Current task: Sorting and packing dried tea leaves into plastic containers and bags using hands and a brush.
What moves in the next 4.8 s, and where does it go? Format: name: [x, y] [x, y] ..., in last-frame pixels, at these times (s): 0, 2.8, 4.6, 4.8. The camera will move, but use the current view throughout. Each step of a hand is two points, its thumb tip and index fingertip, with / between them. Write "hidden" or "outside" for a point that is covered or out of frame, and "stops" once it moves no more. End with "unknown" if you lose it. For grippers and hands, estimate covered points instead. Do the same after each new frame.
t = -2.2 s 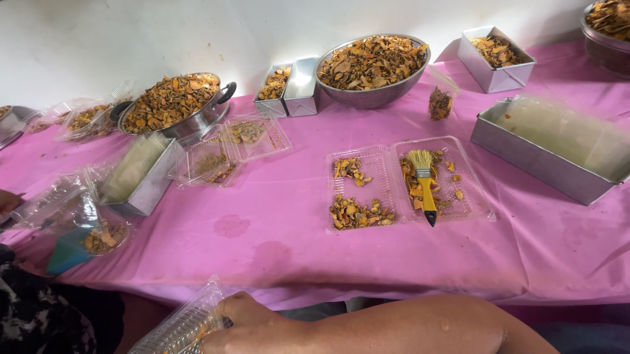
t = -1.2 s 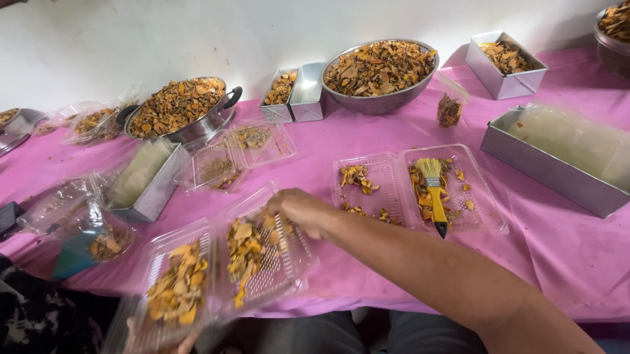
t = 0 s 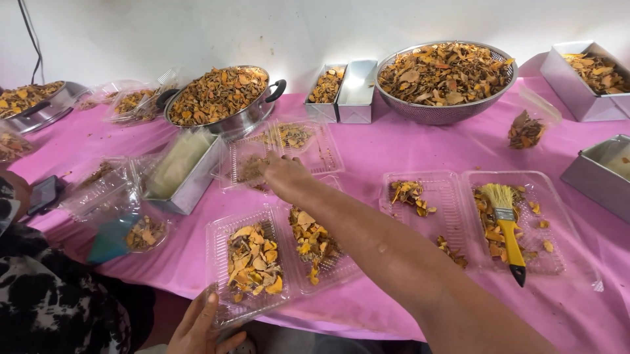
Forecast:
clear clamshell container with large dried slices: [281, 251] [292, 242] [233, 264] [227, 243]
left hand: [223, 312]/[215, 287] [217, 287]/[232, 289] [156, 338]/[154, 309] [142, 277]/[154, 275]
right hand: [264, 170]/[265, 163] outside [304, 245]/[305, 217] [291, 230]/[307, 205]

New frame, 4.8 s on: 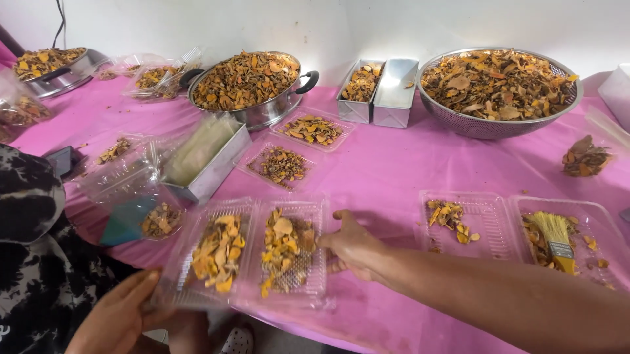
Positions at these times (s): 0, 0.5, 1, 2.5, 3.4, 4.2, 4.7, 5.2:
clear clamshell container with large dried slices: [250, 252] [266, 220] [248, 242] [256, 213] [259, 219] stops
small clear clamshell container with dried bits: [295, 147] [295, 147] [295, 147] [296, 145] [309, 145] stops
clear clamshell container with separate piles of dried pieces: [512, 234] [512, 234] [512, 234] [512, 234] [509, 267] [529, 274] [535, 283] [535, 283]
yellow-handled brush: [564, 261] [564, 261] [564, 261] [564, 261] [564, 261] [591, 288] [530, 244] [563, 231]
left hand: [154, 273]/[165, 271] [186, 239]/[175, 224] [174, 273]/[179, 269] [207, 252]/[213, 250] [466, 340]/[483, 310] [429, 273]/[471, 259] [415, 268]/[447, 255] [452, 285]/[469, 294]
right hand: [317, 243]/[334, 215] [322, 248]/[342, 221] [306, 288]/[321, 251] [316, 176]/[301, 157] [578, 336]/[558, 300] outside/[590, 313] [600, 237]/[566, 231] outside/[615, 218]

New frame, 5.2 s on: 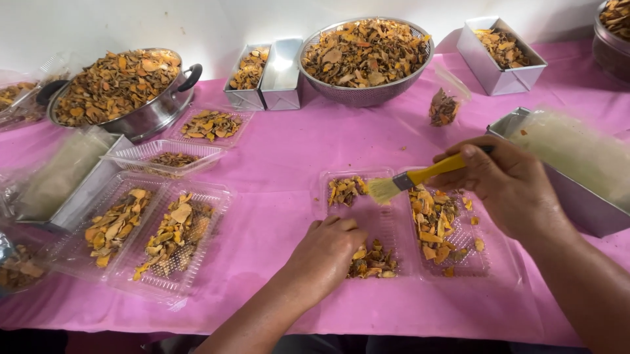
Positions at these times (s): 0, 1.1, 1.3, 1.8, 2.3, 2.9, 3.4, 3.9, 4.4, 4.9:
yellow-handled brush: [423, 175] [419, 187] [423, 197] [460, 146] [445, 162] [443, 169] [418, 187] [432, 175] stops
left hand: [344, 247]/[359, 252] [350, 219]/[346, 193] [349, 212]/[347, 187] [347, 193]/[349, 170] [361, 204]/[380, 182] [365, 225]/[367, 232] [354, 191]/[359, 189] [353, 196]/[363, 196] [338, 264]/[341, 264] [346, 266]/[349, 269]
right hand: [464, 152]/[447, 155] [463, 166]/[450, 171] [453, 168]/[438, 174] [515, 118]/[501, 118] [480, 138]/[478, 144] [488, 150]/[474, 153] [455, 182]/[443, 173] [459, 159]/[454, 163] stops

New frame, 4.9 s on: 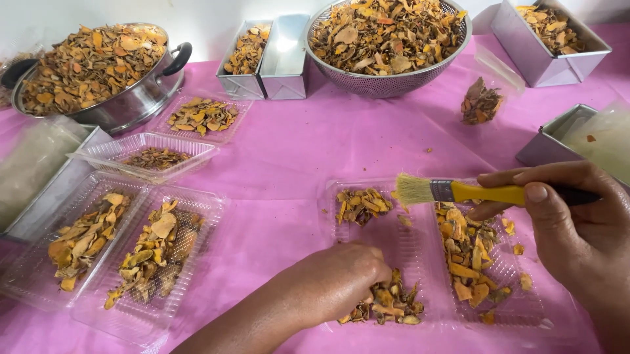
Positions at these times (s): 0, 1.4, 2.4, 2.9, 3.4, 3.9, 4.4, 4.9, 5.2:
yellow-handled brush: [474, 193] [493, 207] [502, 190] [508, 188] [505, 196] [486, 217] [495, 206] [506, 196] [500, 199]
left hand: [359, 291]/[363, 296] [382, 225]/[385, 200] [369, 207]/[386, 178] [371, 253]/[385, 257] [389, 258]/[388, 259] [388, 220]/[386, 212] [371, 196]/[371, 190] [385, 234]/[401, 228] [390, 318]/[402, 302]
right hand: [528, 180]/[512, 184] [542, 196]/[525, 200] [540, 165]/[528, 176] [547, 160]/[541, 170] [549, 173]/[537, 186] [513, 207]/[501, 214] [532, 181]/[515, 194] [549, 171]/[536, 186] [541, 173]/[528, 189]

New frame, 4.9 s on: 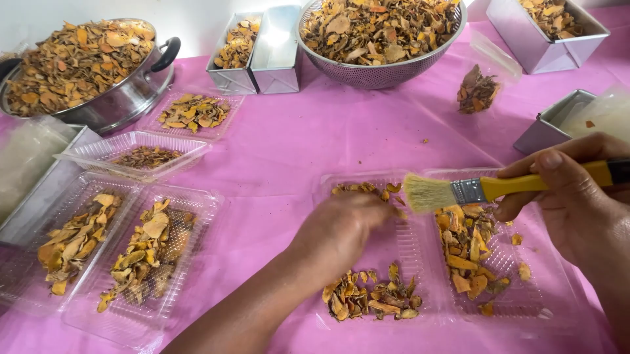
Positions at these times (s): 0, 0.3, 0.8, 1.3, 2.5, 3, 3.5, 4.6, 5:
yellow-handled brush: [505, 186] [499, 190] [496, 191] [493, 192] [497, 190] [481, 226] [494, 193] [489, 201] [487, 203]
left hand: [383, 228]/[399, 221] [390, 313]/[401, 296] [383, 304]/[378, 308] [373, 291]/[378, 303] [357, 269]/[379, 282] [388, 221]/[387, 207] [370, 192]/[370, 186] [389, 306]/[400, 303] [396, 323]/[418, 311]
right hand: [549, 159]/[536, 175] [540, 161]/[527, 178] [536, 164]/[518, 178] [525, 164]/[506, 181] [528, 160]/[507, 175] [507, 206]/[497, 218] [526, 162]/[509, 177] [512, 176]/[498, 190] [514, 180]/[504, 196]

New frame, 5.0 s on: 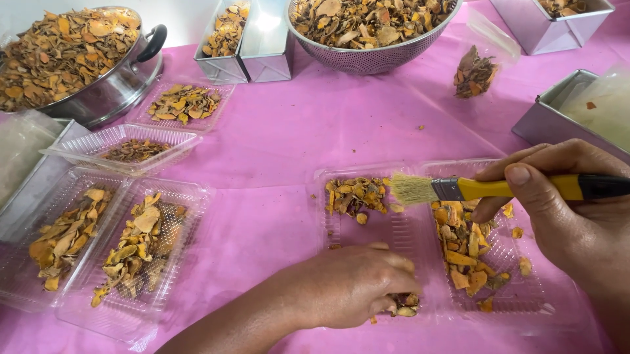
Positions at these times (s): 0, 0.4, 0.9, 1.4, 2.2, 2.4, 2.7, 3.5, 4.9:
yellow-handled brush: [481, 189] [479, 189] [485, 186] [477, 202] [487, 206] [489, 199] [475, 209] [437, 218] [449, 214]
left hand: [391, 311]/[413, 299] [360, 301]/[384, 318] [370, 293]/[366, 302] [382, 215]/[385, 207] [377, 190]/[379, 185] [372, 186]/[374, 186] [343, 175]/[358, 153] [321, 248]/[331, 254] [312, 282]/[326, 292]
right hand: [509, 164]/[499, 181] [506, 164]/[497, 180] [520, 160]/[511, 171] [506, 178]/[482, 190] [520, 183]/[510, 199] [519, 174]/[506, 189] [513, 190]/[498, 199] [455, 231]/[442, 210] [463, 215]/[447, 209]

